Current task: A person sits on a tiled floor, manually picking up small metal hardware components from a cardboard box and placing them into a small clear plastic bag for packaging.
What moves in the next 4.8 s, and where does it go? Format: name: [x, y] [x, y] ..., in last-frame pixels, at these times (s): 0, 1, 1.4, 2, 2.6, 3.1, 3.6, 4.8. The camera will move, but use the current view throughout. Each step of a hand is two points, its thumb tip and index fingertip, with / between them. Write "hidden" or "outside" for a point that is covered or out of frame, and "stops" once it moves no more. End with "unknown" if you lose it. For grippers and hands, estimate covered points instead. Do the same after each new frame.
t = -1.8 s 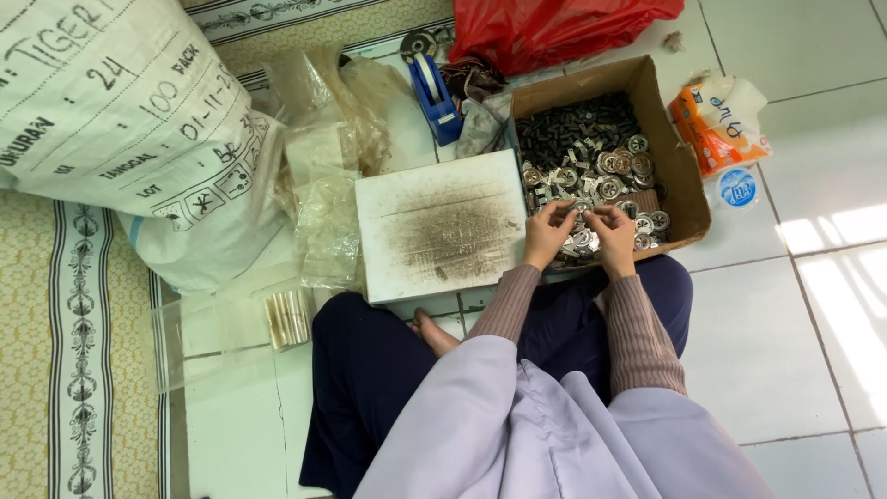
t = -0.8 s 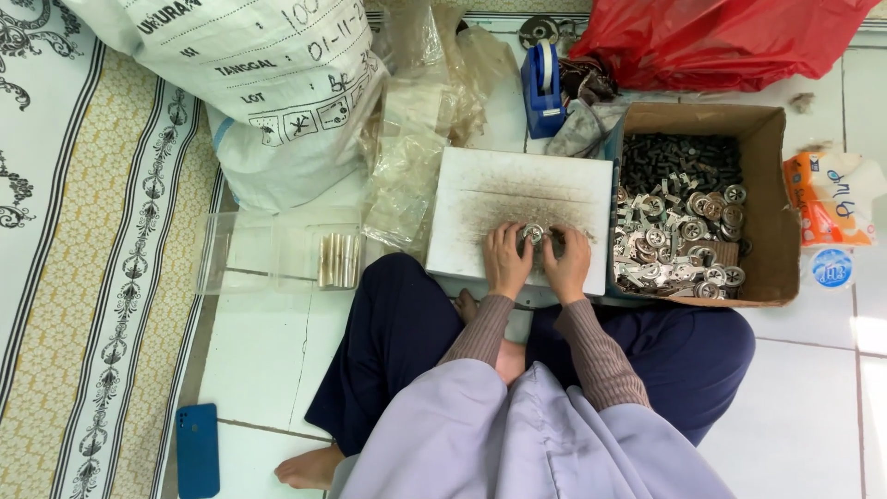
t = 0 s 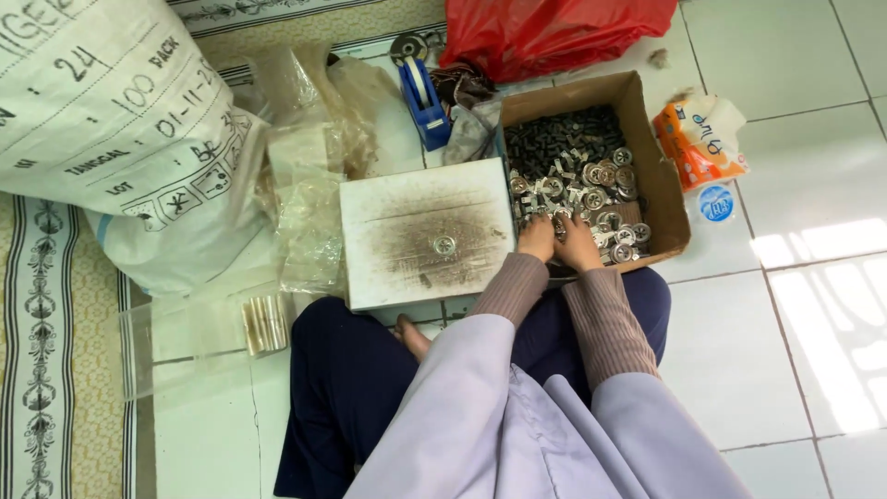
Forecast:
round silver metal buckle: hidden [566, 214] [562, 212] [560, 215] [567, 215] [567, 214] [489, 224] [459, 223]
left hand: [545, 238]/[544, 217] [562, 214]/[561, 205] [562, 216]/[558, 213] [559, 226]/[557, 215] [573, 220]/[571, 199] [567, 218]/[564, 210] [487, 231]/[477, 225] [535, 225]/[524, 198]
right hand: [548, 236]/[559, 214] [577, 212]/[576, 206] [567, 212]/[570, 201] [580, 208]/[572, 199] [577, 208]/[584, 216] [572, 213]/[572, 211] [492, 224]/[500, 219] [599, 193]/[597, 187]

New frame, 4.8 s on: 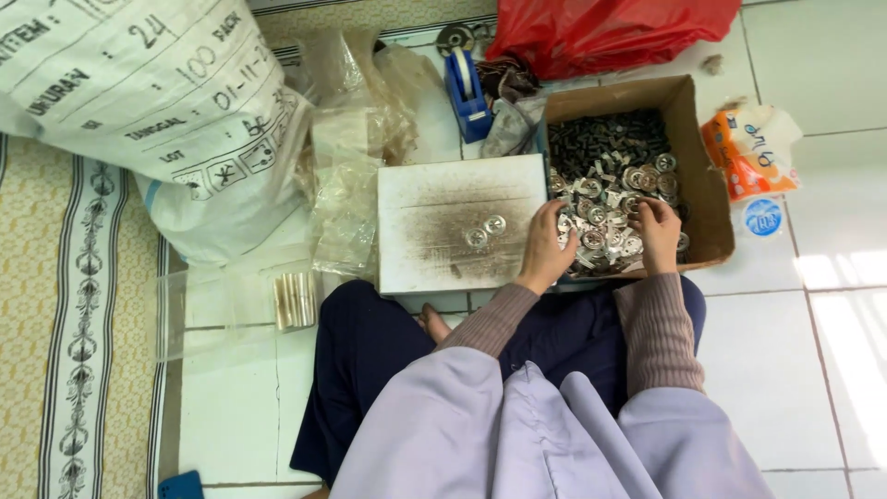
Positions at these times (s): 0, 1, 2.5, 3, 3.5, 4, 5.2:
round silver metal buckle: hidden [600, 217] [486, 240] [488, 227] stops
left hand: [575, 231]/[566, 202] [600, 221]/[596, 211] [474, 248]/[469, 230] [508, 224]/[500, 206] [585, 235]/[590, 212] [581, 234]/[585, 225] [541, 222]/[538, 207]
right hand: [642, 203]/[640, 197] [607, 218]/[610, 217] [494, 234]/[498, 225] [576, 206]/[575, 198] [587, 237]/[598, 214] [596, 230]/[596, 220] [551, 210]/[559, 199]

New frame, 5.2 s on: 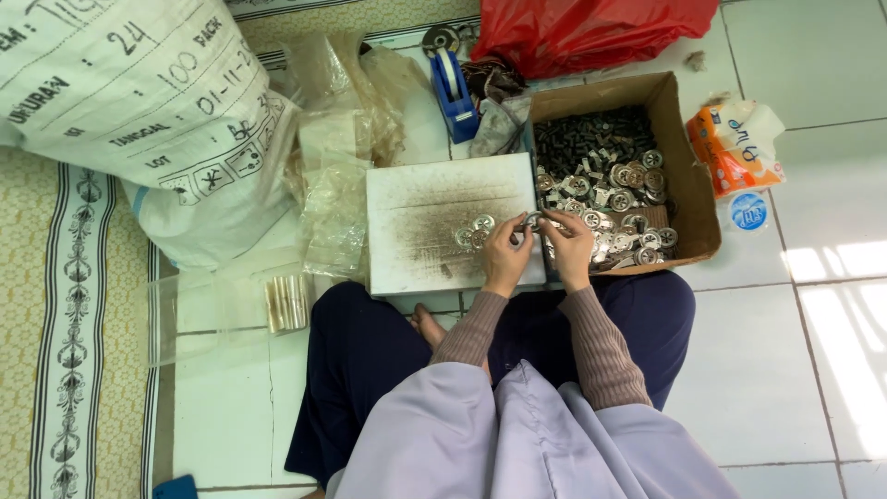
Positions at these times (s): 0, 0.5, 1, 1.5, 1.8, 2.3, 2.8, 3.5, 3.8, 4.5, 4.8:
round silver metal buckle: [534, 222] [486, 238] [489, 228] stops
round silver metal buckle: hidden hidden hidden hidden hidden [587, 207] [600, 201] [488, 223] [475, 236] stops
left hand: [528, 230]/[525, 216] [473, 246]/[465, 232] [444, 249]/[430, 229] [581, 220]/[589, 187] [572, 230]/[571, 213] [578, 218]/[578, 210] [601, 206]/[599, 202] [467, 233]/[456, 221] [473, 244]/[466, 229] [457, 217]/[441, 202] [592, 210]/[578, 178]
right hand: [538, 219]/[546, 207] [494, 237]/[494, 234] [493, 236]/[501, 218] [582, 229]/[598, 209] [578, 232]/[584, 211] [599, 202]/[600, 200] [602, 203]/[606, 196] [493, 225]/[497, 215] [496, 219]/[506, 209] [558, 218]/[554, 206] [602, 223]/[620, 206]

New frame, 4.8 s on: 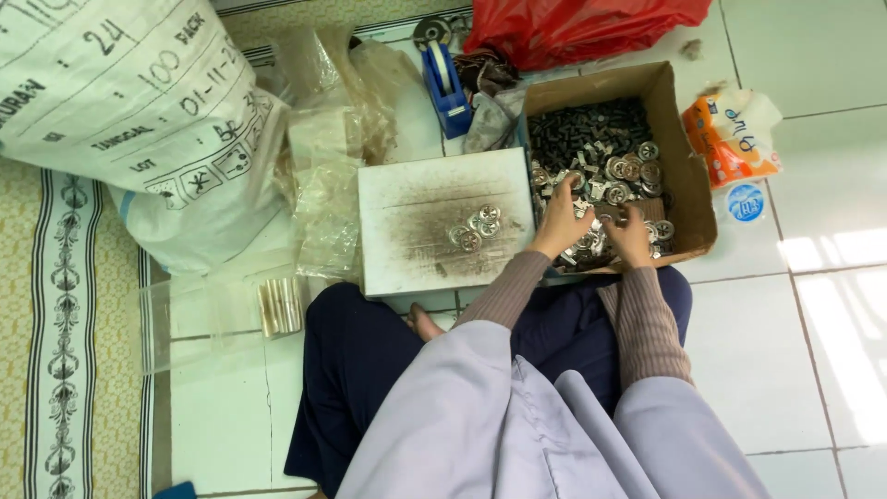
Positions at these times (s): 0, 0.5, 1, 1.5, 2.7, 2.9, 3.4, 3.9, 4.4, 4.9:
round silver metal buckle: hidden hidden [598, 212] [508, 232] [487, 232] stops
left hand: [592, 208]/[577, 175] [573, 238]/[579, 232] [599, 217]/[593, 211] [490, 232]/[488, 223] [449, 231]/[442, 220] [507, 216]/[503, 200] [577, 236]/[569, 206] [576, 231]/[574, 207] [589, 204]/[591, 189] [594, 196]/[581, 170]
right hand: [602, 219]/[619, 201] [582, 246]/[586, 232] [606, 211]/[611, 205] [511, 231]/[515, 224] [521, 227]/[524, 214] [580, 202]/[589, 190] [579, 228]/[599, 207] [587, 225]/[598, 203] [598, 199]/[602, 196] [598, 193]/[602, 180]

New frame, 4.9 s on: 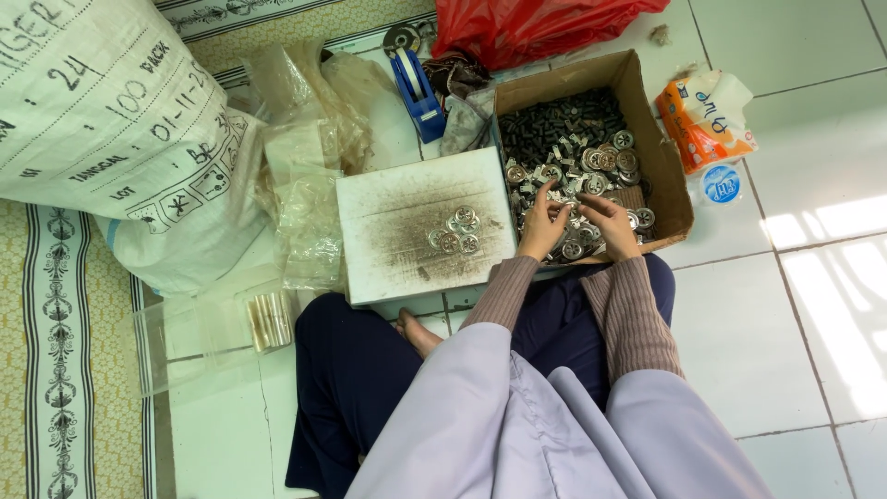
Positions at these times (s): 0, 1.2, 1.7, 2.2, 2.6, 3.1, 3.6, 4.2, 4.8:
round silver metal buckle: [568, 202] [473, 234] [473, 235] [472, 227] stops
round silver metal buckle: hidden hidden hidden hidden hidden hidden hidden [537, 209] [452, 228]
left hand: [569, 209]/[554, 182] [450, 255]/[441, 235] [450, 257]/[435, 234] [563, 217]/[560, 190] [543, 228]/[546, 210] [552, 221]/[555, 214] [551, 194]/[551, 178] [530, 219]/[528, 210] [435, 245]/[441, 235]
right hand: [575, 204]/[578, 190] [475, 251]/[470, 246] [478, 247]/[472, 236] [564, 212]/[569, 197] [547, 228]/[551, 216] [558, 218]/[556, 210] [581, 194]/[579, 193] [535, 216]/[537, 204] [458, 238]/[447, 235]

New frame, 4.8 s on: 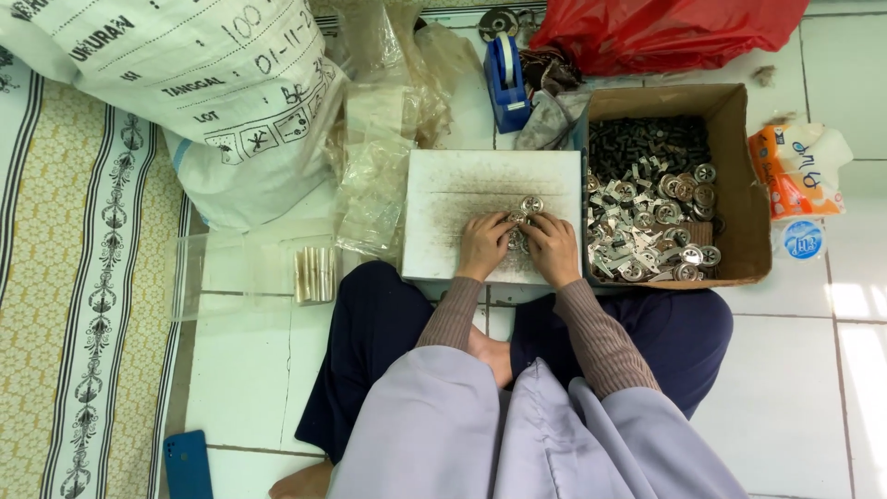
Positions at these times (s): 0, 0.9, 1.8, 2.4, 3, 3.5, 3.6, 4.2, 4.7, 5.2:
round silver metal buckle: hidden hidden hidden hidden [644, 215] [649, 219] [644, 221] [643, 226] [633, 234] [633, 224]
left hand: [505, 233]/[514, 225] [637, 217]/[640, 192] [600, 238]/[602, 231] [628, 210]/[621, 208] [632, 215]/[627, 207] [640, 225]/[642, 217] [636, 222]/[642, 214] [633, 230]/[629, 224] [628, 238]/[628, 231] [628, 227]/[623, 222]
right hand: [529, 231]/[520, 226] [647, 215]/[655, 211] [611, 245]/[628, 231] [660, 223]/[663, 219] [655, 225]/[655, 223] [655, 224]/[658, 217] [648, 226]/[653, 219] [637, 226]/[661, 212] [641, 232]/[644, 227] [638, 234]/[650, 226]

